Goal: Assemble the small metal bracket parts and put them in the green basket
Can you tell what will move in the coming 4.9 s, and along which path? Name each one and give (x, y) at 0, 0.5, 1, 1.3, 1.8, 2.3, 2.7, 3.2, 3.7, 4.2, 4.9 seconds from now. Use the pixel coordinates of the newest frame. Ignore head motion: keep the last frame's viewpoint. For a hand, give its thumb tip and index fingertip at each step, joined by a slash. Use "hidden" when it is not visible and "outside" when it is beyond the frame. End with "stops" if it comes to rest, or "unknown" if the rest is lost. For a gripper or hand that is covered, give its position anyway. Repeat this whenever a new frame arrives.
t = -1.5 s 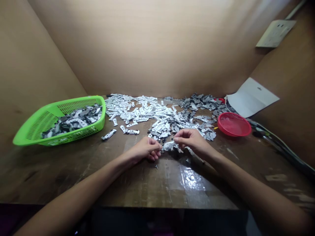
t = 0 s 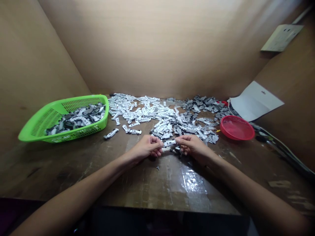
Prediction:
gray metal bracket plate: (169, 144) (169, 143) (168, 148) (169, 147) (167, 141) (146, 137) (132, 134) stops
white metal bracket plate: (169, 142) (169, 141) (168, 147) (169, 145) (167, 140) (146, 136) (132, 133) stops
gray metal bracket plate: hidden hidden hidden hidden hidden hidden (193, 121) (170, 138) (170, 143) (168, 146) (167, 143)
left hand: (165, 144)/(163, 148) (167, 143)/(162, 145) (170, 148)/(169, 150) (169, 147)/(168, 148) (165, 142)/(163, 144) (145, 128)/(143, 124) (166, 142)/(166, 142) (167, 142)/(163, 144) (165, 143)/(162, 145) (166, 144)/(163, 147) (164, 143)/(162, 146)
right hand: (178, 140)/(176, 143) (177, 139)/(175, 144) (172, 145)/(170, 147) (173, 146)/(173, 149) (175, 141)/(172, 142) (193, 131)/(192, 131) (195, 124)/(193, 124) (181, 135)/(178, 134) (178, 136)/(178, 136) (177, 140)/(175, 139) (176, 145)/(174, 147)

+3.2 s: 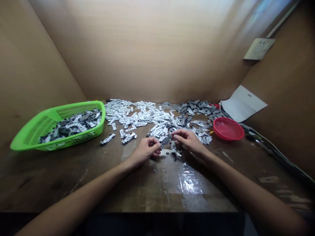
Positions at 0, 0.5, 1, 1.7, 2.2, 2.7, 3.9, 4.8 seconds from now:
gray metal bracket plate: (166, 140) (166, 145) (164, 149) (163, 146) (164, 147) (164, 149) (166, 145) (162, 148)
right hand: (175, 138)/(173, 136) (174, 138)/(173, 138) (172, 143)/(170, 141) (171, 148)/(169, 149) (172, 148)/(169, 146) (173, 150)/(167, 146) (173, 142)/(176, 148) (172, 136)/(170, 135)

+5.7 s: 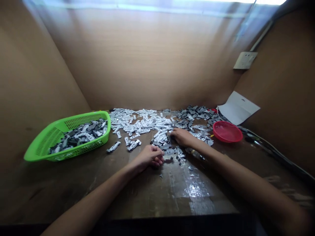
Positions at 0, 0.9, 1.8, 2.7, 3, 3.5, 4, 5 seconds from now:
white metal bracket plate: hidden hidden hidden hidden hidden (186, 133) (181, 125) (170, 145)
right hand: (175, 138)/(169, 137) (178, 140)/(176, 139) (168, 153)/(165, 152) (167, 153)/(165, 153) (167, 154)/(164, 153) (184, 135)/(183, 132) (186, 132)/(180, 126) (176, 142)/(177, 142)

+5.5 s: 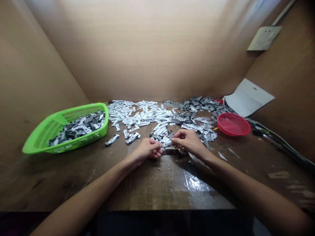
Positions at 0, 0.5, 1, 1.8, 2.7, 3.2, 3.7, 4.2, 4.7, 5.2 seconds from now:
left hand: (164, 146)/(162, 149) (163, 142)/(160, 146) (164, 142)/(161, 139) (161, 141)/(163, 140) (162, 142)/(163, 140) (161, 141)/(161, 138) (162, 141)/(162, 140) stops
right hand: (172, 140)/(173, 140) (173, 137)/(172, 136) (171, 139)/(172, 144) (169, 143)/(168, 147) (169, 143)/(171, 147) (170, 142)/(169, 137) (172, 144)/(168, 143) (172, 145)/(170, 140) (167, 144)/(167, 143) (170, 139)/(169, 143)

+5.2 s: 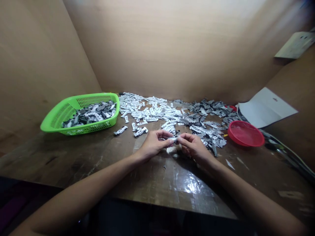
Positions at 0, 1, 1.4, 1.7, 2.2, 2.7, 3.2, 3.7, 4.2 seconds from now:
left hand: (174, 141)/(173, 137) (174, 140)/(173, 137) (173, 140)/(173, 139) (175, 143)/(174, 142) (175, 145)/(175, 143) (175, 144)/(175, 141) (174, 140)/(173, 137) (175, 141)/(174, 138) (171, 138)/(170, 139)

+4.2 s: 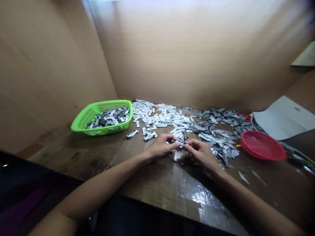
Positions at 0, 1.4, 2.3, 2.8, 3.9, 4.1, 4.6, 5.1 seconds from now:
gray metal bracket plate: (179, 144) (146, 133) stops
white metal bracket plate: (179, 142) (146, 132) stops
gray metal bracket plate: hidden (178, 139) (181, 149) stops
left hand: (180, 143)/(178, 144) (175, 136)/(173, 139) (178, 144)/(177, 146) (179, 144)/(178, 147) (179, 145)/(177, 147) (179, 145)/(177, 148) (180, 149)/(179, 152) (180, 149)/(178, 152)
right hand: (186, 147)/(185, 147) (199, 138)/(194, 135) (189, 149)/(190, 148) (188, 149)/(188, 146) (197, 144)/(194, 143) (199, 142)/(199, 142) (185, 150)/(185, 149) (185, 151)/(183, 149)

